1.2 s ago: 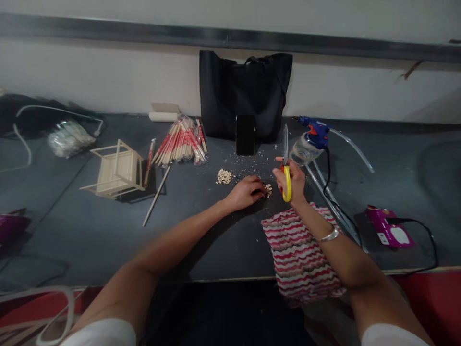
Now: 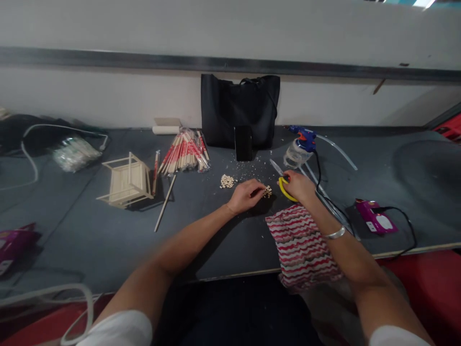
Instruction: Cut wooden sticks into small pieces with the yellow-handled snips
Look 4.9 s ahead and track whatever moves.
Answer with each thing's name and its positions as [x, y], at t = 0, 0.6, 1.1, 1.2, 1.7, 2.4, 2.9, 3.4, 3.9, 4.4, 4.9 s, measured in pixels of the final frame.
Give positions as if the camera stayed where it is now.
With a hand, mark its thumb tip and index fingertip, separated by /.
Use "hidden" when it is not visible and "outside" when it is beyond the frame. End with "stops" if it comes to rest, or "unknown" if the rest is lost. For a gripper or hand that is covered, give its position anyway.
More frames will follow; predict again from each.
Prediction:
red and white zigzag cloth: [303, 246] [303, 246] [303, 246] [303, 246] [303, 246] [303, 241] [295, 239] stops
left hand: [264, 190]/[266, 194] [220, 180]/[220, 180] [231, 192]/[232, 193] [231, 192]/[233, 194] [236, 196]/[238, 198] [236, 195]/[237, 196] [236, 193]/[238, 193] [266, 224]/[268, 227] [264, 218]/[266, 223] [264, 219]/[266, 224] [261, 206]/[262, 210]
right hand: [281, 182]/[281, 177] [272, 182]/[268, 176] [275, 185]/[269, 187] [272, 186]/[267, 189] [270, 172]/[265, 172] [262, 218]/[265, 218] [272, 196]/[268, 197] [277, 187]/[270, 189] [272, 188]/[266, 188] [269, 188]/[265, 189] [268, 183]/[267, 188]

